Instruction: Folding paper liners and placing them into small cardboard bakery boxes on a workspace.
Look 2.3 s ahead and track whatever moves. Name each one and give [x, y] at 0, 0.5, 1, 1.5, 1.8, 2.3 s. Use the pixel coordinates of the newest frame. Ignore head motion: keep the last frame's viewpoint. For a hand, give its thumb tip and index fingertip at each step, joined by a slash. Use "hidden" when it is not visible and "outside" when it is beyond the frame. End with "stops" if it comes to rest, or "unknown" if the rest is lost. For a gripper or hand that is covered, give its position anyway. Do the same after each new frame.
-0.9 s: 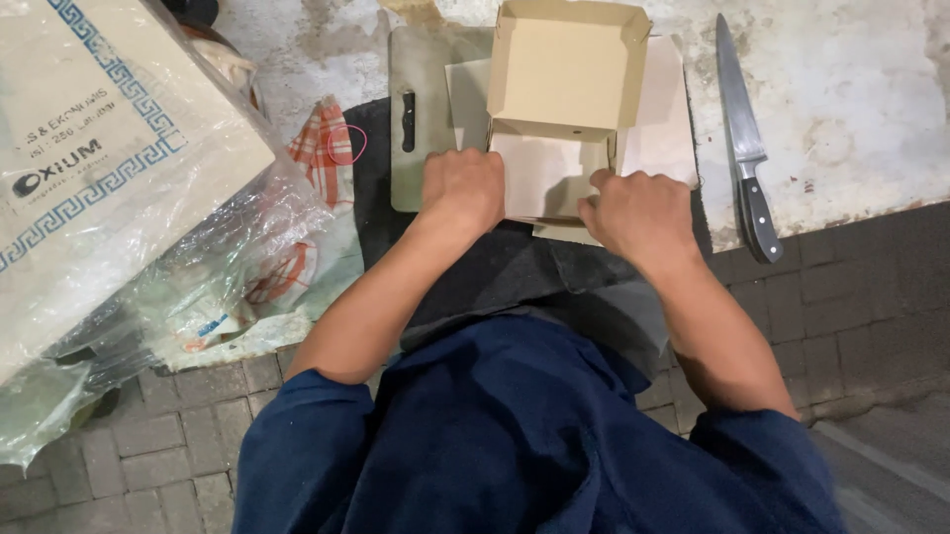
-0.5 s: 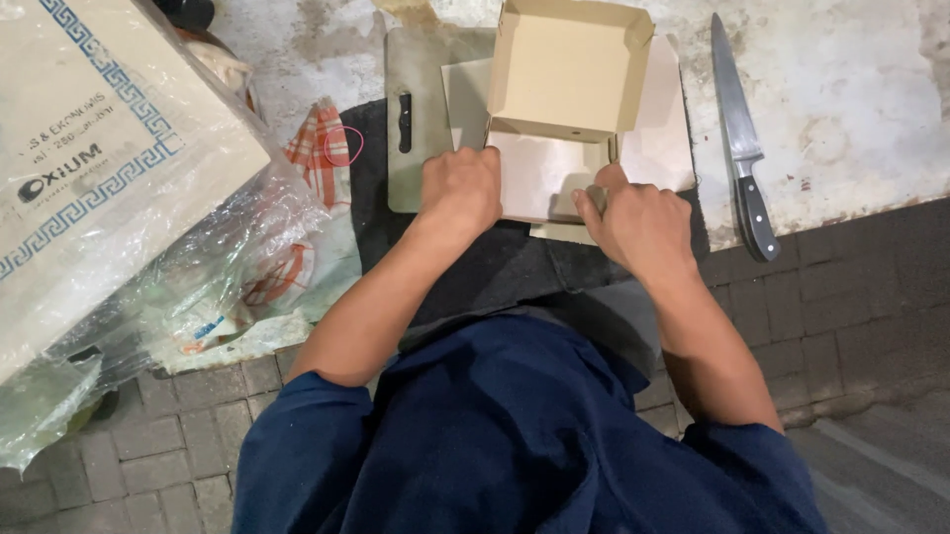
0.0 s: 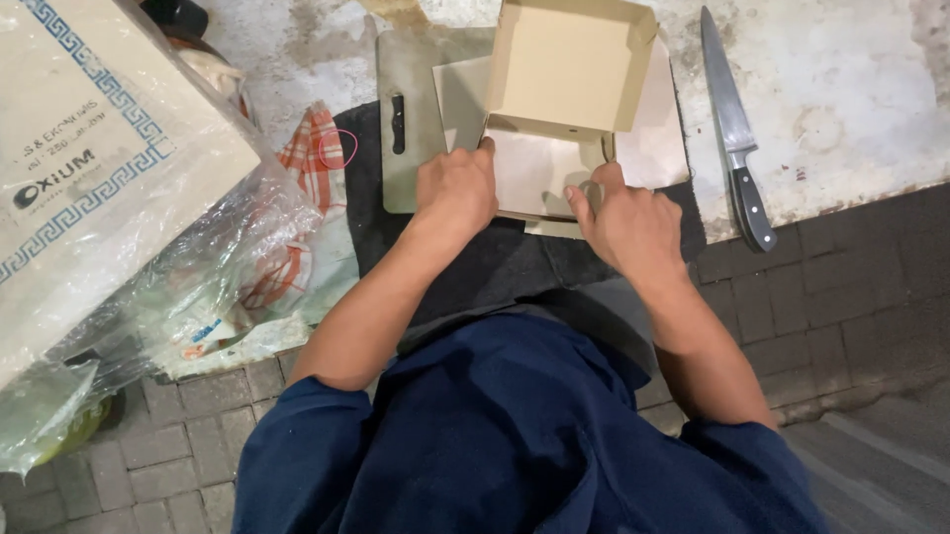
small brown cardboard bakery box: [560, 119] [557, 121] [555, 120] [587, 157] [587, 150] [597, 148]
left hand: [474, 191]/[478, 155] [476, 180]/[484, 151] [501, 60]/[470, 45] [494, 184]/[551, 150] [509, 187]/[554, 152] [522, 194]/[557, 158]
right hand: [574, 194]/[600, 188] [568, 196]/[594, 184] [581, 230]/[632, 164] [639, 173]/[677, 142] [641, 164]/[666, 163] [567, 211]/[587, 199]

